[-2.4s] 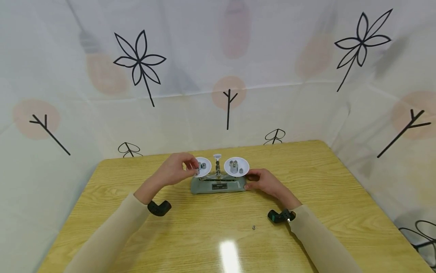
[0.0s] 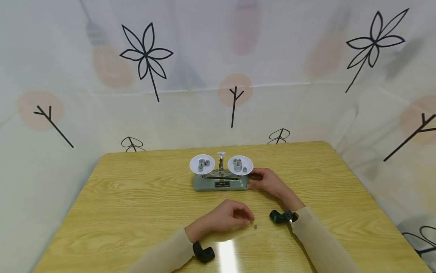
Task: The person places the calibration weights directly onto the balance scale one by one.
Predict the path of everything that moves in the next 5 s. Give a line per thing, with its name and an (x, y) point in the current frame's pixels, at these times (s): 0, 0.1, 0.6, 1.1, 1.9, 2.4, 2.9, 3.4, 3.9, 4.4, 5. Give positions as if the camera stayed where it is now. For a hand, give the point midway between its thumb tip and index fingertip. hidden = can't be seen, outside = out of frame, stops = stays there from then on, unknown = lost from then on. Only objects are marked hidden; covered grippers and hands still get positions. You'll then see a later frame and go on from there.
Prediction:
tiny silver calibration weight: (255, 227) (255, 227) (256, 228) (255, 228) (254, 227) (251, 222) (244, 214) (233, 207) (222, 202) (205, 196) (193, 186)
left hand: (258, 222) (260, 224) (263, 230) (264, 232) (262, 229) (259, 224) (252, 215) (241, 208) (229, 203) (213, 196) (201, 185)

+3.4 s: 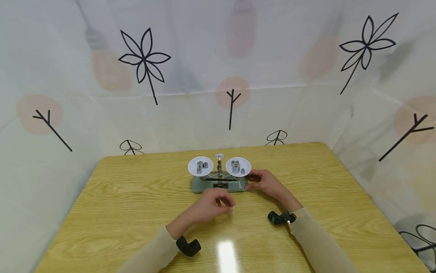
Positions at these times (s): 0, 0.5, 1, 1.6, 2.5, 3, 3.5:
tiny silver calibration weight: (232, 208) (221, 203) (204, 197) (191, 187) (191, 171) (194, 170) (196, 170)
left hand: (240, 209) (228, 204) (211, 198) (200, 187) (198, 171) (200, 171) (202, 172)

